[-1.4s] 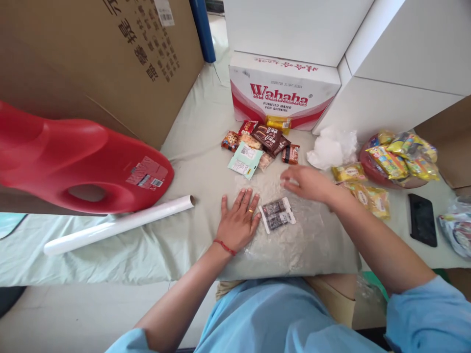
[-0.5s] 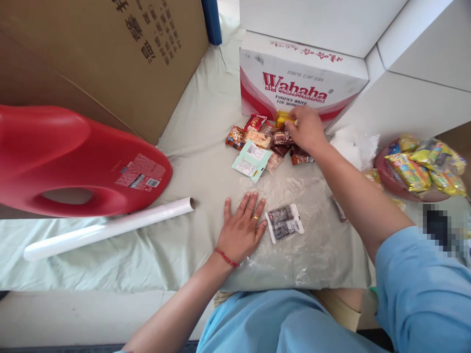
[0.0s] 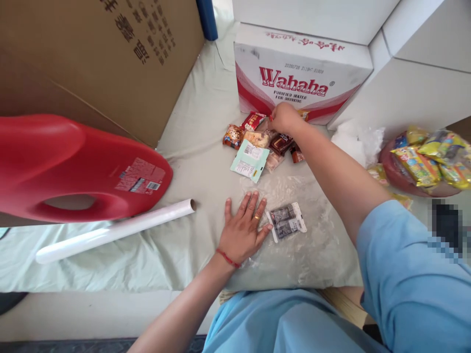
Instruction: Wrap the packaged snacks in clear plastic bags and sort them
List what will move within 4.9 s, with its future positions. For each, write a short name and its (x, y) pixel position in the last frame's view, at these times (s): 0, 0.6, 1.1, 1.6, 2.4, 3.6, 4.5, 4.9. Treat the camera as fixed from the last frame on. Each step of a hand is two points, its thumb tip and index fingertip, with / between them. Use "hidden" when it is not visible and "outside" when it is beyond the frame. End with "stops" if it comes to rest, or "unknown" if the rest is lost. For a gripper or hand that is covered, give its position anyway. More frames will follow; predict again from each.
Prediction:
red-edged clear snack packet: (271, 126) (285, 218) (283, 223) (287, 222) (288, 220) (292, 225) (291, 224) (290, 221)
clear plastic bag: (293, 241) (293, 241) (293, 241) (293, 241) (293, 241) (285, 234) (283, 215) (283, 211)
left hand: (269, 223)/(267, 200) (267, 221)/(267, 199) (267, 221)/(267, 199) (268, 220)/(268, 199) (267, 220)/(268, 199) (242, 257)/(248, 254) (286, 237)/(301, 225) (287, 230)/(298, 217)
right hand: (271, 125)/(273, 120) (301, 216)/(296, 221) (285, 230)/(274, 208) (293, 233)/(279, 210) (292, 230)/(283, 207) (335, 258)/(327, 257) (316, 201)/(314, 199) (288, 187)/(287, 176)

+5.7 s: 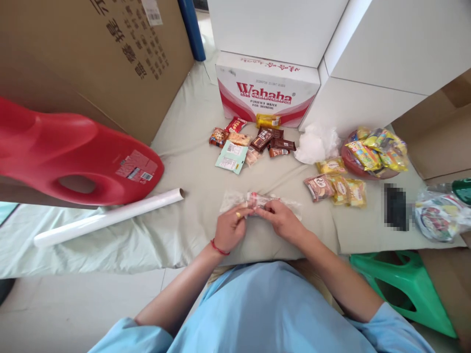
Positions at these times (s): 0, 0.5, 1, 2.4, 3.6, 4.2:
white-edged dark snack packet: (260, 204) (261, 206) (268, 206) (265, 199) (346, 210) (344, 209)
red-edged clear snack packet: (260, 202) (261, 204) (267, 204) (264, 198) (336, 211) (334, 211)
clear plastic bag: (261, 204) (270, 206) (277, 206) (266, 198) (345, 210) (343, 209)
left hand: (241, 216)/(254, 213) (243, 201)/(236, 197) (262, 206)/(268, 203) (245, 240)/(252, 238) (205, 215)/(204, 206) (200, 233)/(200, 226)
right hand: (262, 216)/(253, 212) (263, 217)/(249, 215) (270, 222)/(256, 222) (253, 203)/(252, 196) (356, 209)/(354, 209) (324, 156)/(321, 157)

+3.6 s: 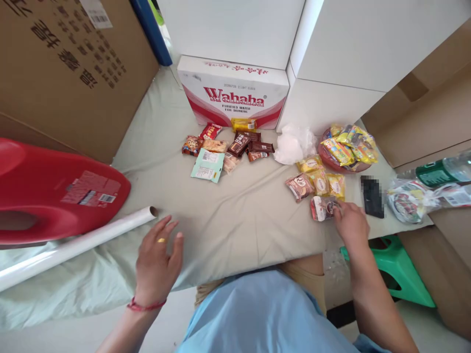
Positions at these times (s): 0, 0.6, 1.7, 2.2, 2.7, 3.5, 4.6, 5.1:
clear plastic bag: hidden (306, 146) (262, 199) (250, 199) (243, 224) (247, 223) (242, 230) (242, 230)
left hand: (181, 235)/(180, 224) (176, 255)/(177, 247) (236, 197)/(235, 197) (210, 190)/(208, 189) (182, 241)/(183, 233) (209, 206)/(206, 210) (222, 225)/(216, 200) (224, 227)/(216, 200)
right hand: (336, 205)/(335, 204) (300, 157)/(298, 158) (301, 191)/(305, 184) (278, 203)/(270, 204) (282, 233)/(272, 235) (290, 242)/(277, 240) (251, 175)/(251, 168) (249, 169)/(246, 163)

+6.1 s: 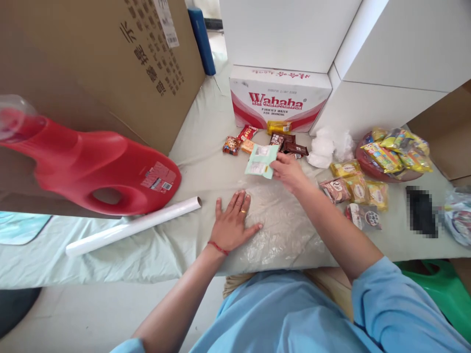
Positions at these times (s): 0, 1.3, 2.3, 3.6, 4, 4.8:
mint green snack packet: (261, 161) (284, 216) (282, 205) (272, 210) stops
clear pale pink snack packet: hidden (276, 168) (276, 168) (276, 168) (276, 171) (276, 209)
right hand: (266, 166)/(264, 162) (283, 209)/(282, 203) (284, 217)/(277, 202) (276, 207)/(275, 204) (274, 168)/(278, 163) (270, 203)/(265, 196)

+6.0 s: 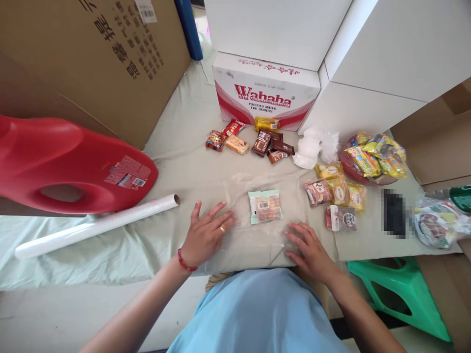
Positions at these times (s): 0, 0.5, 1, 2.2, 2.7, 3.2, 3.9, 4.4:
clear plastic bag: (259, 222) (260, 219) (251, 208) (259, 196) (260, 195) (254, 201) (260, 204) (267, 204)
left hand: (219, 228)/(239, 218) (230, 243)/(238, 227) (228, 236)/(238, 227) (267, 210)/(274, 200) (267, 209)/(273, 199) (265, 211)/(273, 208) (227, 182)/(224, 181) (248, 207)/(251, 207)
right hand: (291, 252)/(284, 237) (292, 211)/(289, 213) (285, 196)/(288, 202) (290, 192)/(296, 200) (262, 177)/(263, 171) (271, 207)/(262, 204) (266, 214)/(254, 210) (269, 217)/(254, 212)

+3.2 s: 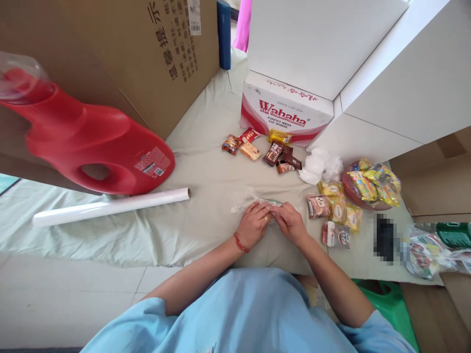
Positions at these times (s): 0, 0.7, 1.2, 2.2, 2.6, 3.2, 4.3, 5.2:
clear plastic bag: (263, 206) (266, 209) (272, 211) (272, 209) (263, 206) (266, 205) (317, 228) (327, 228)
mint green snack packet: (268, 207) (267, 209) (267, 209) (266, 208) (262, 206) (266, 205) (317, 228) (327, 228)
left hand: (268, 217)/(276, 215) (239, 185)/(235, 183) (255, 211)/(257, 211) (273, 230)/(276, 211) (270, 242)/(274, 230) (255, 250)/(262, 247) (313, 223)/(309, 225) (330, 224)/(332, 209)
right hand: (275, 214)/(267, 210) (270, 220)/(259, 215) (271, 223)/(259, 216) (289, 211)/(292, 213) (267, 201)/(266, 201) (258, 217)/(263, 203) (340, 228)/(334, 224) (333, 227)/(337, 215)

